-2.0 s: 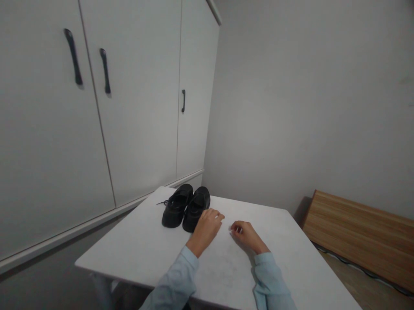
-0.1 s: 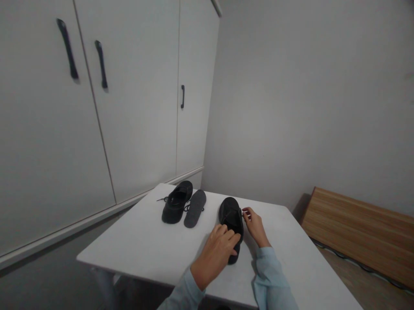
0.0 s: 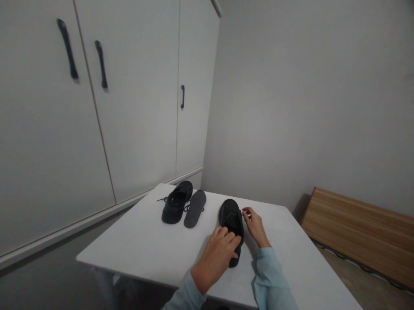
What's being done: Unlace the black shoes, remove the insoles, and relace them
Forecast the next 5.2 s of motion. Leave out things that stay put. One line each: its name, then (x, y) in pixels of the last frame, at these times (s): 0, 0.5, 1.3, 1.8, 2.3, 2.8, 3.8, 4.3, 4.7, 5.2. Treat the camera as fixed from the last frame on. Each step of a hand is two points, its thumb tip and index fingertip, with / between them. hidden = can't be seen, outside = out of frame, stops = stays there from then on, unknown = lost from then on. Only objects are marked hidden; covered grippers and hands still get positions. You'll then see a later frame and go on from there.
black shoe: (232, 228) (231, 230) (232, 236) (235, 236) stops
dark gray insole: (195, 208) (195, 208) (195, 208) (195, 204) (198, 206) (213, 226) (213, 234) stops
left hand: (238, 254)/(240, 244) (237, 261)/(237, 244) (232, 232)/(233, 226) (197, 221)/(196, 212) (202, 213)/(199, 205) (216, 237)/(214, 225) (217, 242)/(218, 236) (215, 215)/(218, 209) (211, 217)/(210, 208) (216, 225)/(216, 214)
right hand: (243, 211)/(241, 211) (236, 214)/(233, 211) (242, 216)/(238, 215) stops

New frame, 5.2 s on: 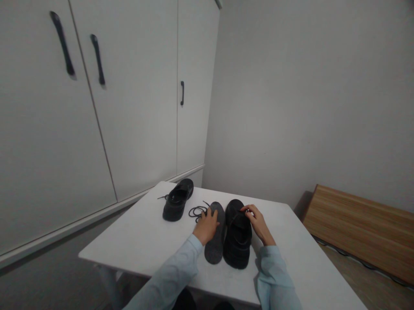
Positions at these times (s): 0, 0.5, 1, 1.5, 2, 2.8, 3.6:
dark gray insole: (215, 233) (215, 234) (214, 235) (216, 231) (226, 237) (211, 264) (233, 255)
left hand: (217, 222)/(217, 212) (215, 202)/(218, 202) (216, 204)/(220, 204) (217, 194)/(223, 195) (229, 189)/(237, 193) (237, 226)/(245, 231) (241, 221)/(240, 222)
right hand: (247, 213)/(242, 212) (245, 213)/(241, 212) (243, 212)/(239, 212) (239, 219)/(237, 212) (237, 228)/(236, 210) (241, 216)/(237, 216) (240, 212)/(236, 215)

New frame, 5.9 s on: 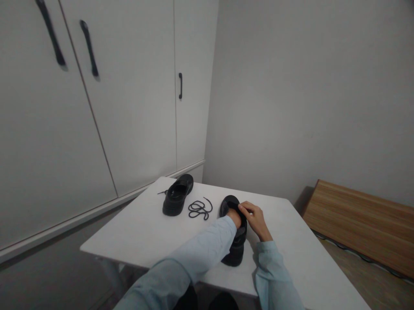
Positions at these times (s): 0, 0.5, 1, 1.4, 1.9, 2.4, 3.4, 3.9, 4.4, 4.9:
black shoe: (237, 236) (237, 234) (233, 234) (232, 236) (232, 236) (233, 236) (226, 235) stops
right hand: (239, 206)/(236, 210) (239, 206)/(236, 211) (240, 205)/(237, 211) (240, 205)/(237, 212) (239, 205)/(237, 211) (239, 205)/(236, 211) (232, 216)/(225, 214) (233, 219)/(222, 216) (230, 216)/(222, 215) (229, 208)/(224, 201)

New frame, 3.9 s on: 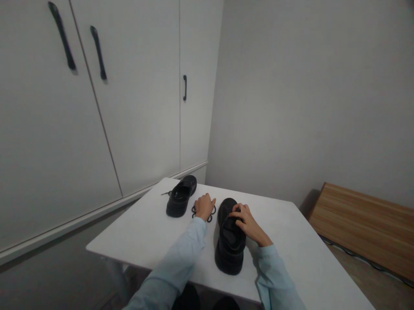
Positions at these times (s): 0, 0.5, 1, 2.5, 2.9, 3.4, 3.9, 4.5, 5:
black shoelace: (206, 213) (204, 213) (205, 213) (204, 215) (201, 211) (197, 209) (196, 208) (196, 207) (199, 208)
left hand: (214, 199)/(210, 200) (211, 203)/(211, 202) (218, 198)/(220, 195) (223, 208)/(221, 207) (224, 206)/(222, 207) (226, 204)/(225, 204) (232, 205)/(234, 205) (234, 199)/(235, 198) (239, 209)/(242, 210)
right hand: (238, 222)/(226, 219) (234, 219)/(226, 217) (233, 211)/(229, 204) (229, 208)/(228, 205) (229, 208)/(227, 207) (229, 208)/(228, 209) (232, 203)/(232, 206) (242, 209)/(241, 205) (246, 211)/(245, 207)

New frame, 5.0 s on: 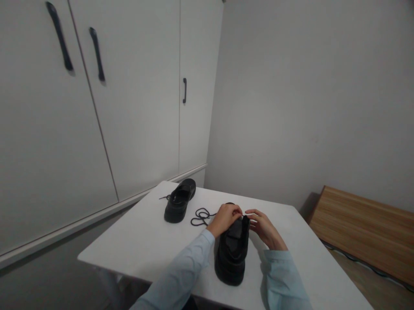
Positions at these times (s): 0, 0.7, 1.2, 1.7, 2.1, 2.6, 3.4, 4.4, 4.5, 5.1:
black shoelace: (202, 217) (203, 217) (210, 220) (209, 219) (211, 220) (211, 230) (211, 233) (243, 180) (244, 177) (252, 169)
left hand: (241, 215)/(244, 216) (241, 217)/(246, 214) (222, 200)/(223, 201) (203, 214)/(206, 214) (204, 213)/(205, 214) (233, 204)/(234, 204) (241, 212)/(240, 209) (249, 147)/(247, 148) (252, 143)/(251, 143) (270, 122)/(270, 124)
right hand: (248, 218)/(247, 212) (243, 214)/(245, 223) (250, 209)/(252, 219) (269, 202)/(264, 207) (268, 202)/(262, 207) (255, 203)/(250, 208) (241, 212)/(241, 210) (235, 227)/(237, 208) stops

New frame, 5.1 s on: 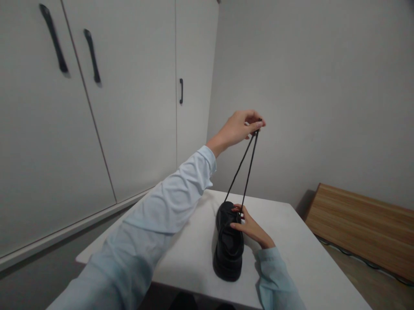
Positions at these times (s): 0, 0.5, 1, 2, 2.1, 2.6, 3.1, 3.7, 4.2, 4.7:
black shoelace: (246, 168) (238, 170) (215, 184) (209, 221) (208, 221) (209, 221) (211, 223) (210, 222) (210, 213) (212, 214)
left hand: (263, 123)/(263, 125) (248, 131)/(247, 132) (219, 155)/(220, 155) (221, 201)/(227, 203) (219, 205)/(225, 206) (219, 213)/(221, 213) (221, 214)/(222, 211) (214, 214)/(220, 209) (208, 198)/(209, 202) (219, 201)/(220, 199)
right hand: (232, 224)/(234, 206) (233, 223)/(234, 206) (236, 211)/(237, 201) (232, 212)/(229, 216) (232, 213)/(228, 216) (229, 217)/(226, 215) (227, 217)/(225, 215) (230, 216)/(228, 216) (232, 216)/(232, 217) (240, 209)/(242, 212)

